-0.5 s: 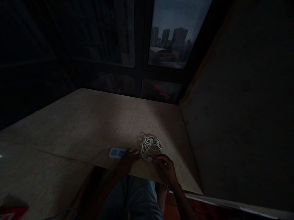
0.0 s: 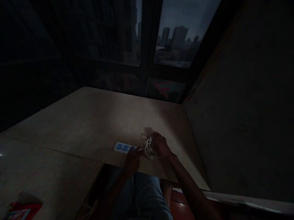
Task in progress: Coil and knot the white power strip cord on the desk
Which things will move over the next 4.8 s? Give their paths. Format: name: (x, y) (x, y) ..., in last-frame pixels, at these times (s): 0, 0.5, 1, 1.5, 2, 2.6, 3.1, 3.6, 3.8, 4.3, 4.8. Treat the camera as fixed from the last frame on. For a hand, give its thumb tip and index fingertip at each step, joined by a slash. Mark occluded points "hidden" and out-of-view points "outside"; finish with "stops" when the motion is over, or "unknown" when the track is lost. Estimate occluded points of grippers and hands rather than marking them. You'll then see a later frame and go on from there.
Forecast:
white power strip with cord: (126, 148) (124, 149) (116, 145) (110, 139) (111, 139) (112, 139) stops
left hand: (136, 159)/(145, 154) (137, 159)/(144, 154) (130, 151)/(135, 147) (122, 144)/(125, 140) (162, 164)/(164, 152) (165, 160)/(165, 153) (153, 147)/(154, 148) (145, 147)/(147, 147) (141, 147)/(143, 146) (138, 147)/(140, 147) (141, 146)/(143, 146)
right hand: (153, 146)/(152, 135) (163, 139)/(164, 137) (187, 149)/(186, 150) (179, 152)/(176, 151) (172, 159)/(171, 153) (172, 161)/(169, 155) (161, 159)/(163, 147) (157, 153)/(155, 147) (158, 154)/(155, 150) (169, 154)/(166, 150) (159, 153)/(156, 150)

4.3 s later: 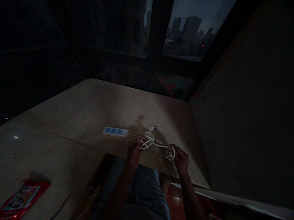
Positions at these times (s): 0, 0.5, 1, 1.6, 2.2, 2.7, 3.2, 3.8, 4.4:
left hand: (140, 140)/(142, 140) (144, 140)/(145, 140) (144, 141)/(145, 140) (145, 136)/(144, 136) (159, 146)/(158, 133) (155, 140)/(158, 135) (150, 135)/(151, 133) (151, 138)/(150, 138) (140, 138)/(138, 135)
right hand: (171, 149)/(168, 146) (162, 148)/(159, 145) (151, 144)/(150, 143) (154, 147)/(154, 147) (157, 145)/(157, 145) (159, 141)/(156, 140) (165, 147)/(162, 146) (157, 145)/(155, 141) (186, 142)/(182, 142)

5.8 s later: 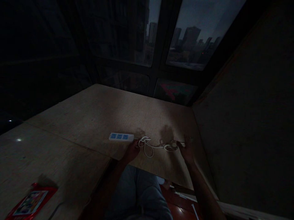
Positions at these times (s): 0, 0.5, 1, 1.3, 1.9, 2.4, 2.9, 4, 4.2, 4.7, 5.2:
white power strip with cord: (121, 137) (122, 137) (122, 137) (117, 134) (113, 133) (113, 134) (104, 130) (102, 128) stops
left hand: (140, 150)/(142, 140) (149, 156)/(152, 149) (144, 147)/(147, 143) (136, 141)/(140, 139) (132, 141)/(135, 138) (157, 154)/(161, 151) (140, 138)/(142, 138) (116, 137)/(116, 135) (132, 139)/(131, 132) (144, 144)/(148, 143) (146, 153)/(145, 146)
right hand: (176, 142)/(179, 135) (152, 154)/(151, 143) (189, 148)/(183, 142) (194, 147)/(187, 142) (184, 148)/(181, 145) (165, 150)/(161, 151) (186, 144)/(183, 142) (186, 146)/(184, 144) (178, 147)/(173, 141) (167, 147)/(165, 148) (163, 153)/(160, 152)

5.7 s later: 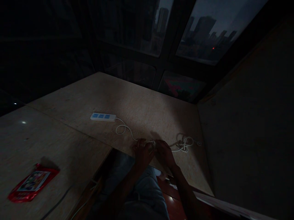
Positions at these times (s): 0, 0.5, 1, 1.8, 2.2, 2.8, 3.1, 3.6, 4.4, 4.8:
white power strip with cord: (103, 117) (104, 116) (107, 115) (111, 113) (114, 116) (111, 118) (112, 119) (111, 120) (132, 123) (132, 123)
left hand: (154, 149)/(152, 144) (155, 145)/(155, 146) (153, 135)/(154, 135) (155, 131)/(155, 129) (151, 125)/(150, 127) (151, 125)/(151, 126) (155, 127)/(155, 127) (150, 126)/(149, 126) (148, 127)/(147, 128) (149, 128)/(147, 131)
right hand: (158, 148)/(155, 141) (157, 145)/(153, 143) (168, 138)/(167, 138) (163, 131)/(158, 131) (181, 131)/(176, 132) (173, 131)/(171, 134) (171, 130)/(167, 128) (157, 135)/(156, 139) (182, 134)/(182, 133) (153, 134)/(149, 129)

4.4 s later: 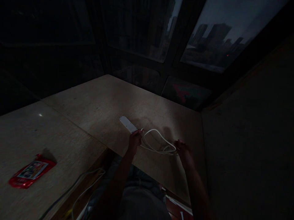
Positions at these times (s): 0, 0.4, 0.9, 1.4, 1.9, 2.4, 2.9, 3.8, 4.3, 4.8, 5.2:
white power strip with cord: (129, 125) (129, 125) (134, 127) (139, 132) (164, 147) (175, 135) (175, 125) (162, 130) stops
left hand: (143, 131)/(143, 132) (144, 132)/(143, 135) (140, 132)/(142, 132) (145, 134)/(146, 135) (133, 132)/(134, 133) (122, 134)/(122, 135) unknown
right hand: (179, 142)/(179, 141) (148, 138)/(144, 133) (162, 131)/(161, 133) (158, 146)/(157, 148) (191, 129)/(193, 130) (202, 126)/(206, 129) (191, 115)/(191, 118) (150, 125)/(151, 121) (169, 154)/(168, 146) (184, 151)/(182, 148) (201, 150)/(200, 147)

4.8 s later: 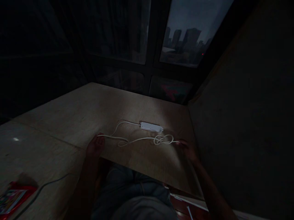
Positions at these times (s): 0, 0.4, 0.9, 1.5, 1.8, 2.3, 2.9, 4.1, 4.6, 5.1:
left hand: (97, 136)/(100, 133) (99, 134)/(101, 133) (118, 132)/(117, 143) (156, 147)/(158, 145) (158, 146)/(157, 146) (152, 149)/(152, 149) (139, 147)/(142, 150) (155, 160)/(157, 155) (132, 147)/(133, 149) (110, 144)/(111, 145)
right hand: (176, 143)/(174, 141) (191, 138)/(190, 136) (176, 136)/(175, 133) (168, 148)/(165, 145) (171, 146)/(171, 141) (165, 149)/(164, 151) (171, 148)/(169, 149) (165, 158)/(161, 156) (192, 150)/(190, 147) (185, 144)/(185, 143)

